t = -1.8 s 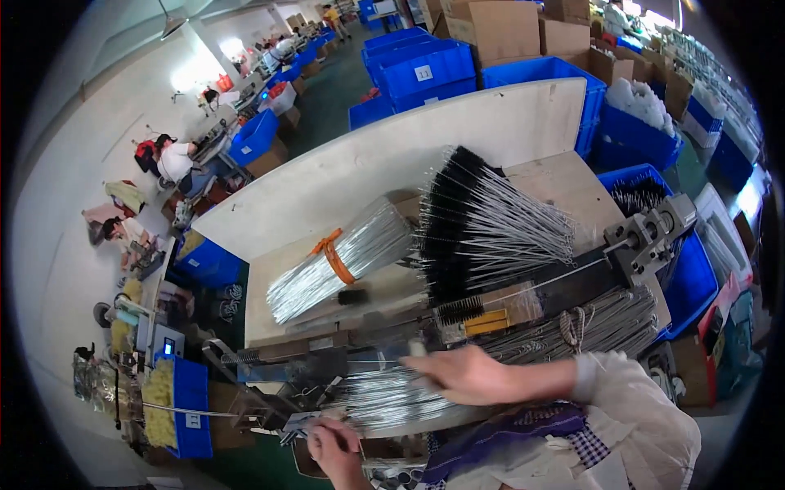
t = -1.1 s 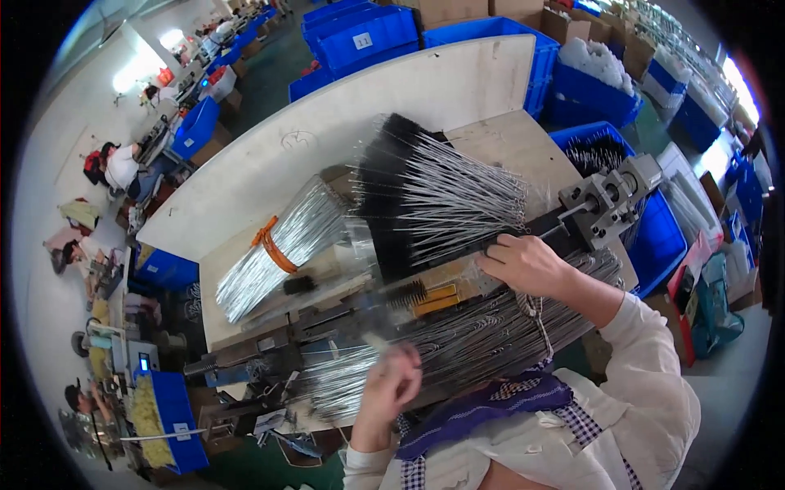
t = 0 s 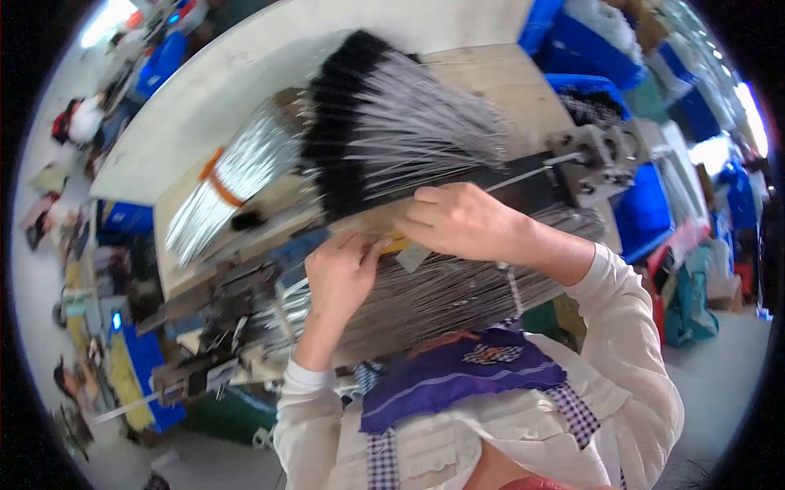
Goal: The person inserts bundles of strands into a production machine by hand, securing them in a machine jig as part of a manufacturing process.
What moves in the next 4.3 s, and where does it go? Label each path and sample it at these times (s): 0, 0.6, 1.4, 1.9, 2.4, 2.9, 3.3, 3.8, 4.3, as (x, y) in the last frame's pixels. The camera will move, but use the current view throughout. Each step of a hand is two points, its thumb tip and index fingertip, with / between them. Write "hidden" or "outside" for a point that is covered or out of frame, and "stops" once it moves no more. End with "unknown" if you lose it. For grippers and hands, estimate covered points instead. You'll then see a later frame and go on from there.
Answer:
yellow bristle clip: (392, 244) (411, 245) (438, 246) (442, 141) (348, 229) (349, 230) (333, 232) (318, 237) (319, 236)
small flat metal plate: (413, 255) (297, 263) (452, 240) hidden hidden hidden hidden (317, 232) (316, 238)
U-shaped brush wire: (493, 187) (417, 204) stops
clamp lever with pale handle: (283, 321) (284, 298) (296, 311) stops
tuft of black bristles: hidden hidden hidden hidden (321, 237) (323, 238) (326, 247) (317, 252) (319, 249)
left hand: (375, 244)/(374, 236) (282, 301)/(294, 301) (251, 345)/(262, 344) (377, 219)/(393, 232) (321, 245)/(341, 256) (325, 246)/(349, 259) (289, 254)/(347, 225) (270, 273)/(327, 241) (267, 270)/(327, 241)
right hand: (433, 229)/(415, 220) (311, 255)/(302, 252) (458, 233)/(453, 224) (458, 138)/(453, 128) (363, 228)/(348, 217) (357, 227)/(350, 219) (366, 198)/(360, 183) (336, 225)/(327, 221) (338, 234)/(326, 232)

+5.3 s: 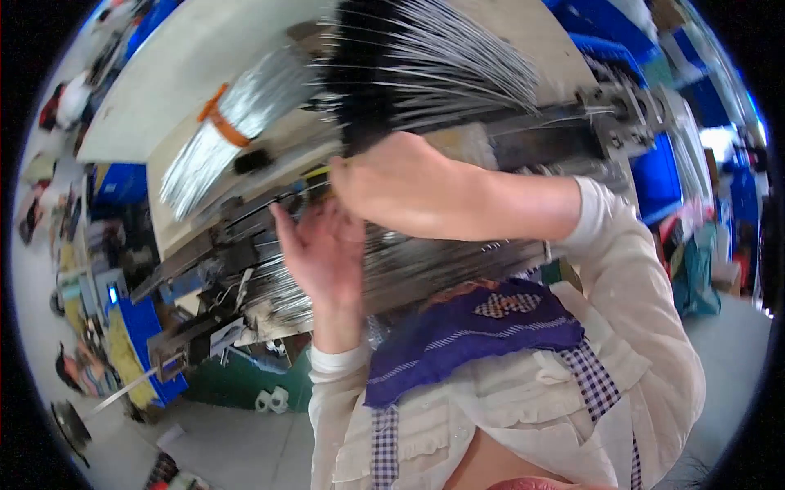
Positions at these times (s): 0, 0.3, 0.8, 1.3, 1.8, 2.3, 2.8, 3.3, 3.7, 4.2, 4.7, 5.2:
yellow bristle clip: (319, 175) (360, 186) (419, 175) (419, 175) (419, 175) (419, 175) (419, 175) (419, 175) (419, 175) (419, 175) (416, 173) (413, 171)
small flat metal plate: (386, 194) (399, 201) (563, 154) (684, 133) (559, 112) (529, 119) (513, 123) (508, 127) (486, 152) (454, 187) (320, 195) hidden
U-shaped brush wire: (448, 141) (448, 141) (448, 141) (448, 141) (448, 141) (448, 141) (467, 140) (428, 80) hidden hidden hidden hidden
U-shaped brush wire: hidden hidden hidden (523, 198) (437, 203) (383, 225) (350, 239) (405, 227) (450, 217) (550, 123) (475, 131) (435, 145)
clamp lever with pale handle: (314, 257) (314, 257) (314, 257) (314, 257) (314, 257) (333, 231) (306, 251) (290, 261) (306, 265) (306, 265) (264, 271) (319, 260)
tuft of black bristles: (321, 191) (347, 174) (377, 165) (377, 165) (377, 165) (377, 165) (380, 166) (350, 76) hidden hidden hidden hidden
blue cutter handle: (265, 366) (265, 366) (265, 366) (244, 373) (261, 366) stops
left hand: (271, 209)/(320, 184) (327, 199)/(345, 176) (321, 313)/(307, 285) (257, 373)/(237, 385) (410, 300)/(399, 254) (238, 360)/(265, 356) (331, 272)/(328, 278) (304, 280)/(325, 287) (386, 283)/(383, 286) (415, 171)/(409, 166) (270, 254)/(293, 247) (248, 298)/(270, 288)
right hand: (375, 191)/(373, 181) (445, 222)/(435, 206) (493, 259)/(490, 238) (647, 126)/(646, 109) (496, 124)/(459, 121) (353, 268)/(316, 241) (501, 132)/(498, 106) (523, 111)/(498, 83) (537, 37)/(531, 27) (472, 160)/(470, 154) (333, 189)/(331, 188) (431, 185)/(423, 164)

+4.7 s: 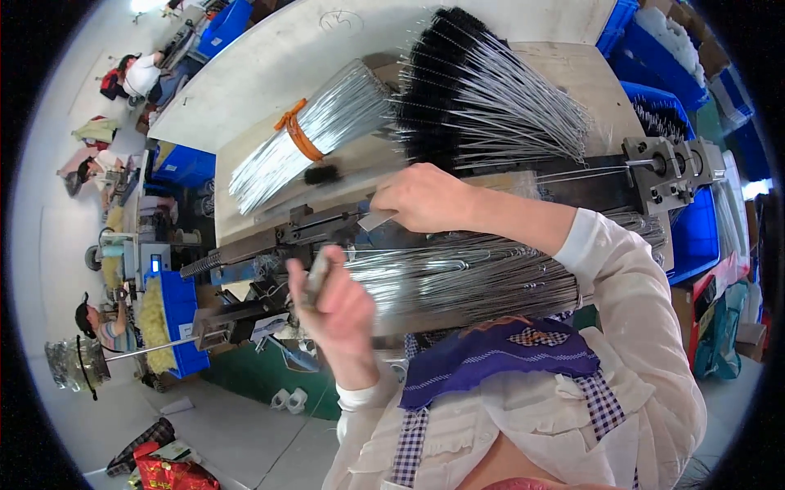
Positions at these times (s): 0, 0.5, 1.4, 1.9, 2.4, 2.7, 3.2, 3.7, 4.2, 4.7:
yellow bristle clip: (464, 211) (461, 209) (551, 131) (423, 201) (398, 200) (378, 205) (386, 200) (380, 198) (380, 204) (426, 217)
small flat metal plate: (375, 219) hidden hidden hidden (456, 123) (374, 203) (372, 218) (370, 234) (433, 255) (486, 273)
U-shaped brush wire: (515, 180) (479, 190) stops
clamp lever with pale handle: (316, 277) (367, 276) stops
tuft of black bristles: hidden hidden hidden (400, 205) (396, 214) (386, 217) (392, 213) (375, 215) (378, 216) (412, 205)
left hand: (324, 263)/(346, 261) (293, 299)/(316, 294) (457, 190)/(469, 207) (401, 213)/(421, 228) (346, 213)/(404, 188) (342, 232)/(401, 209) (341, 223)/(406, 205) (336, 227)/(400, 203) (332, 226)/(382, 225) (407, 229)/(424, 211)
right hand: (388, 216)/(386, 215) (476, 223)/(471, 204) (567, 135)/(562, 123) (443, 195)/(425, 185) (469, 154)/(452, 136) (408, 208)/(388, 199) (422, 198)/(408, 194) (408, 222)/(394, 215) (431, 227)/(423, 213) (500, 281)/(502, 262)

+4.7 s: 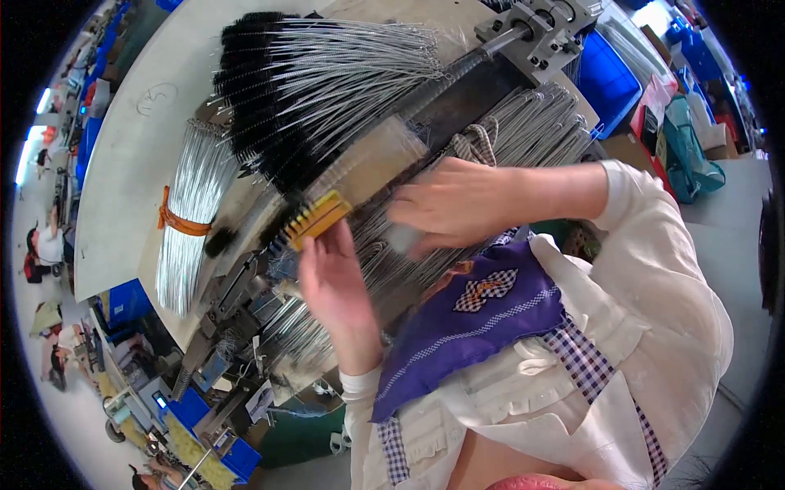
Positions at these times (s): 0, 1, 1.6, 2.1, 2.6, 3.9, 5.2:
yellow bristle clip: (318, 219) (350, 198) (350, 198) (350, 198) (350, 198) (350, 198) hidden
small flat metal plate: (404, 238) (598, 5) hidden hidden hidden (340, 212) (278, 260)
U-shaped brush wire: hidden (474, 159) (254, 218) (303, 222) (337, 224) (405, 95) (323, 161)
clamp lever with pale handle: (294, 307) (294, 307) (294, 307) (277, 309) (320, 277) (281, 327) (295, 302)
tuft of black bristles: (292, 220) (309, 197) (309, 197) (309, 197) (318, 217) hidden hidden
left hand: (303, 244)/(311, 216) (307, 407)/(295, 427) (357, 308)/(357, 270) (249, 440)/(274, 420) (351, 281)/(357, 288) (300, 224)/(297, 216) (313, 280)/(305, 280)
right hand: (423, 237)/(413, 217) (570, 7)/outside (364, 257)/(344, 252) (301, 340)/(269, 341) (422, 117)/(411, 106) (355, 180)/(340, 177) (289, 242)/(272, 243)

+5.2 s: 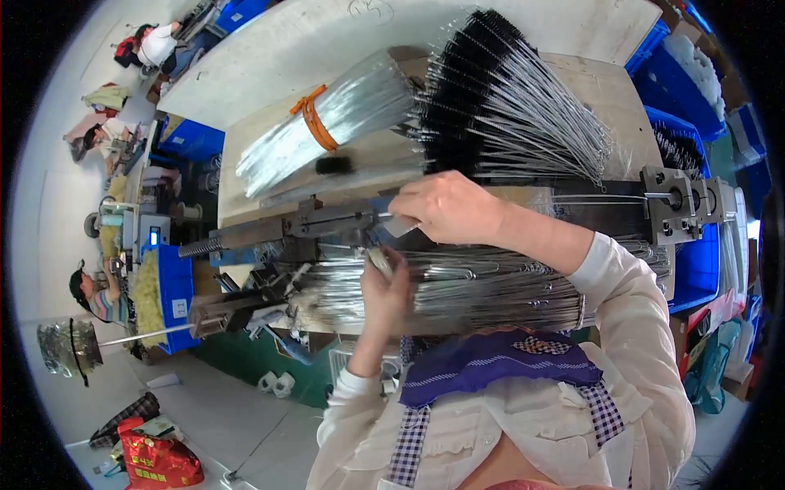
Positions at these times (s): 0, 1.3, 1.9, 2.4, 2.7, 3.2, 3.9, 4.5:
yellow bristle clip: hidden (560, 261) (451, 204) (426, 202) (408, 202) (417, 199) (409, 193) (416, 202)
small flat metal plate: (400, 224) hidden hidden (488, 140) (414, 208) (422, 202) (401, 231) (464, 273)
U-shaped brush wire: (527, 201) (515, 214) stops
tuft of black bristles: hidden hidden (427, 208) (428, 215) (416, 219) (419, 216) (401, 219) (406, 221)
left hand: (406, 258)/(398, 252) (501, 201)/(507, 221) (425, 211)/(441, 229) (370, 212)/(439, 192) (365, 224)/(438, 205) (365, 219)/(437, 205) (361, 222)/(425, 206) (354, 224)/(415, 221)
right hand: (420, 218)/(407, 208) (571, 263)/(576, 250) (470, 209)/(451, 186) (502, 163)/(487, 134) (449, 214)/(431, 201) (455, 203)/(441, 195) (442, 223)/(425, 217) (461, 238)/(438, 197)

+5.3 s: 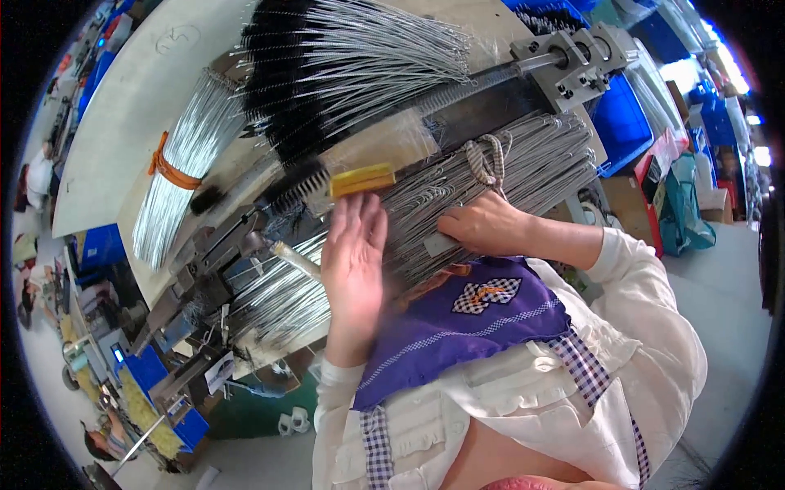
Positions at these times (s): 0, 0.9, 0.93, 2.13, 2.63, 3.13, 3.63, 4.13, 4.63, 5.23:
yellow bristle clip: (363, 180) (371, 180) (371, 180) (371, 180) (371, 180) (371, 180) (371, 180) (371, 180) (370, 168) (368, 156)
small flat metal plate: (439, 244) (629, 72) (652, 68) hidden hidden hidden hidden (304, 190) (275, 208) hidden
U-shaped brush wire: (399, 122) (399, 122) (399, 122) (399, 122) (406, 131) outside hidden hidden hidden hidden
U-shaped brush wire: hidden (492, 167) (519, 155) (315, 190) (238, 164) (309, 244) (340, 195) (400, 113) (386, 129) (392, 127)
clamp lever with pale handle: (298, 261) (298, 261) (298, 261) (262, 269) hidden hidden hidden hidden (237, 306) (308, 254)
tuft of black bristles: (298, 189) (298, 189) (298, 189) hidden (320, 175) outside hidden hidden hidden hidden
left hand: (344, 225)/(355, 196) (273, 354)/(236, 374) (281, 339)/(230, 355) (272, 299)/(265, 304) (303, 265)/(326, 288) (313, 282)/(309, 280) (437, 139)/(428, 152) (280, 250)/(277, 236) (239, 278)/(263, 260) (225, 325)/(243, 311)
right hand: (460, 240)/(451, 226) (586, 85)/(583, 82) (624, 67)/(615, 66) (345, 163)/(330, 153) (454, 128)/(429, 111) (419, 17)/(410, 10) (475, 35)/(459, 21) (314, 183)/(294, 173) (287, 200)/(274, 202) (386, 152)/(376, 135)

